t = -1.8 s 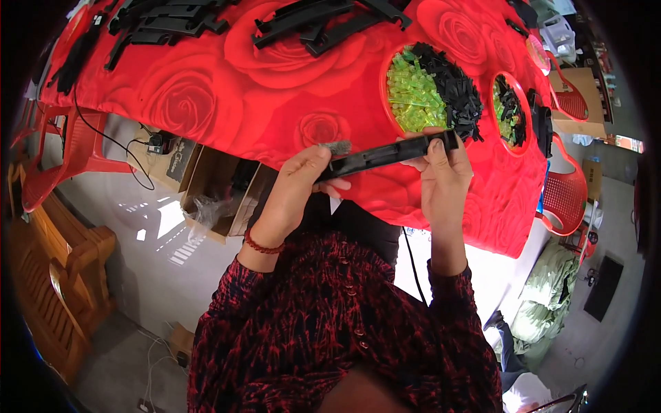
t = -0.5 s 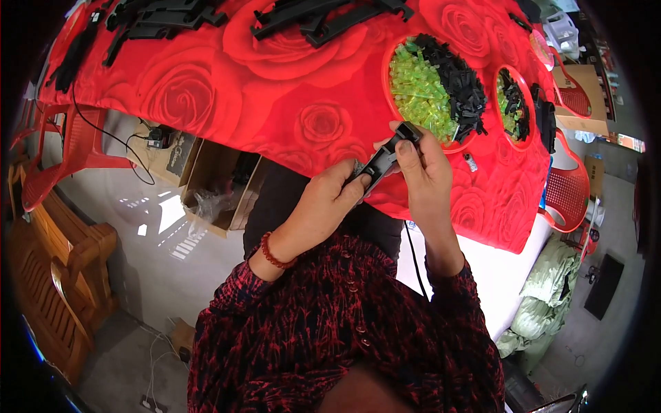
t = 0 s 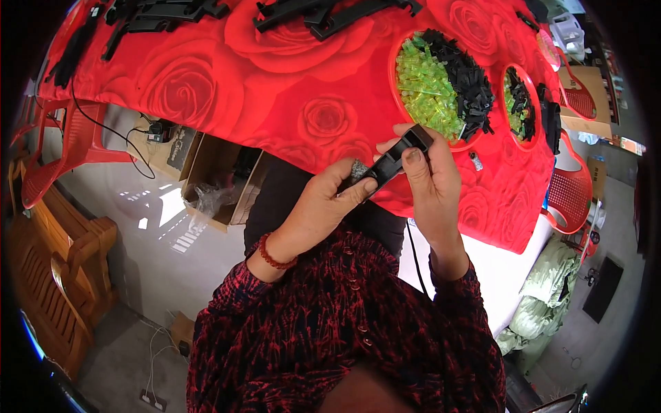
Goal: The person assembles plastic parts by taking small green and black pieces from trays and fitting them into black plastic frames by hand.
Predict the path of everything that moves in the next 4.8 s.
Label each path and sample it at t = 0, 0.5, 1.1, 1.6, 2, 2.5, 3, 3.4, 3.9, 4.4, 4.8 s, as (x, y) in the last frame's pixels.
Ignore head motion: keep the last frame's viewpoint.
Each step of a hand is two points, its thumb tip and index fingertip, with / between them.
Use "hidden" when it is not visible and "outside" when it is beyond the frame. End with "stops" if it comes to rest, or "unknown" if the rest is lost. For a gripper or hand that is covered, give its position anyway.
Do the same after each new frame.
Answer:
long black plastic frame: (384, 168) (381, 175) (371, 135) (377, 128) (377, 135) (373, 139) (370, 141) (370, 142) (360, 140) (343, 177) (338, 167)
left hand: (373, 184)/(364, 191) (369, 170)/(372, 190) (352, 144)/(354, 145) (359, 139)/(359, 139) (354, 144)/(355, 141) (352, 145)/(352, 139) (353, 145)/(338, 123) (352, 144)/(336, 124) (345, 145)/(331, 124) (335, 150)/(343, 148) (262, 112)/(313, 107)
right hand: (411, 148)/(401, 131) (415, 134)/(398, 128) (367, 166)/(385, 124) (364, 153)/(380, 127) (365, 158)/(383, 135) (362, 161)/(381, 133) (361, 162)/(380, 135) (361, 162)/(381, 136) (361, 165)/(375, 133) (396, 167)/(396, 112) (396, 170)/(397, 152)

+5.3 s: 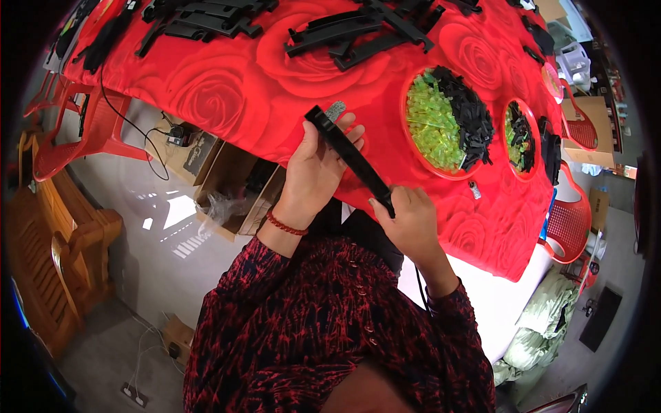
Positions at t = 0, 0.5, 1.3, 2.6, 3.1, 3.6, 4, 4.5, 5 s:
long black plastic frame: (351, 157) (355, 173) (358, 181) (357, 187) (341, 212) (342, 162) (343, 157) (345, 168) (359, 179)
left hand: (299, 122)/(338, 115) (317, 124)/(348, 133) (347, 135)/(363, 143) (351, 137)/(366, 140) (362, 164)/(379, 176) (303, 135)/(339, 132) (301, 132)/(344, 127) (319, 136)/(354, 143) (345, 150)/(363, 151)
right hand: (374, 202)/(392, 200) (379, 198)/(386, 168) (366, 204)/(364, 179) (365, 209)/(364, 180) (391, 185)/(385, 159) (393, 201)/(405, 185) (375, 212)/(390, 204) (375, 214)/(391, 178) (367, 201)/(364, 170)

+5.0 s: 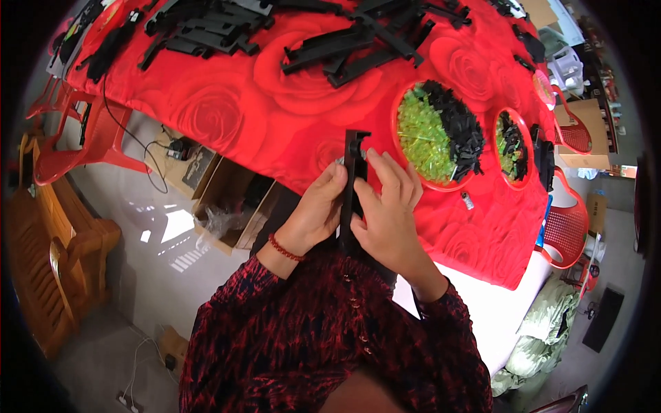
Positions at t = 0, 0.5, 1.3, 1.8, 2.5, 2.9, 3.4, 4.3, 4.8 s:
long black plastic frame: (351, 191) (354, 193) (351, 193) (349, 198) (353, 201) (323, 208) (335, 162) (348, 187) (352, 190)
left hand: (338, 163)/(355, 163) (345, 167)/(363, 165) (345, 168)/(362, 164) (344, 168)/(362, 167) (344, 167)/(361, 169) (338, 168)/(357, 188) (309, 153)/(341, 153) (341, 169)/(355, 165) (347, 166)/(356, 162)

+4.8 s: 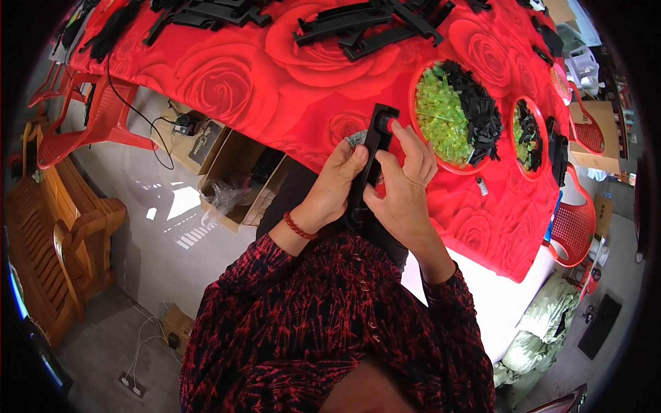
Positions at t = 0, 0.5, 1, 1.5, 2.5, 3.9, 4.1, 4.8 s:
long black plastic frame: (367, 167) (368, 167) (387, 165) (210, 187) hidden hidden hidden hidden
long black plastic frame: (340, 15) (340, 15) (340, 15) (340, 15) (340, 15) (340, 15) (344, 13) (355, 51)
long black plastic frame: (344, 25) (344, 25) (344, 25) (344, 25) (344, 25) (344, 25) (344, 25) (364, 68)
left hand: (362, 142)/(371, 139) (365, 143)/(374, 141) (381, 168)/(381, 147) (218, 185)/(217, 186) (271, 167)/(265, 161) (306, 50)/(304, 31) (334, 15)/(325, 4) (354, 67)/(336, 60)
right hand: (373, 181)/(379, 157) (376, 182)/(382, 158) (386, 184)/(393, 155) (394, 182)/(384, 162) (399, 181)/(392, 169) (384, 174)/(376, 162) stops

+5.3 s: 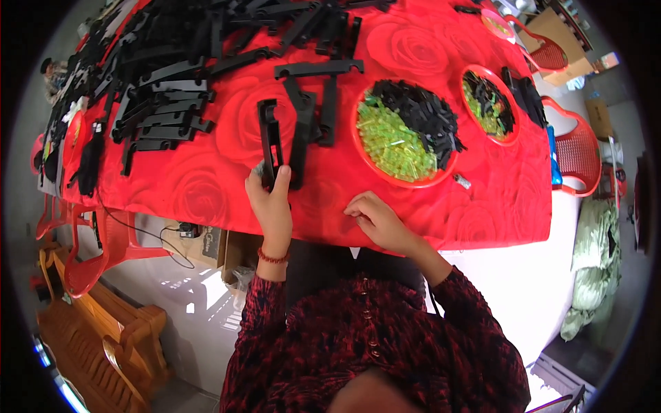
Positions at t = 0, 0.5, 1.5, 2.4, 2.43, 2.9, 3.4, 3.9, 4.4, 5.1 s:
long black plastic frame: (271, 142) (366, 208) (347, 194) (337, 189) (337, 188) (332, 188) (322, 184) (319, 194) (317, 223) (322, 205)
left hand: (286, 168)/(275, 167) (356, 222)/(360, 212) (336, 201)/(342, 188) (337, 199)/(319, 180) (336, 198)/(318, 184) (332, 195)/(318, 195) (322, 205)/(307, 182) (320, 219)/(302, 195) (330, 243)/(307, 219) (327, 223)/(303, 203)
right hand: (362, 217)/(352, 212) (361, 206)/(360, 201) (407, 160)/(413, 153) (457, 290)/(454, 287) (448, 297)/(445, 294) (400, 310)/(398, 302) (386, 255)/(385, 249) (376, 236)/(375, 231) (406, 284)/(403, 276) (415, 257)/(413, 250)

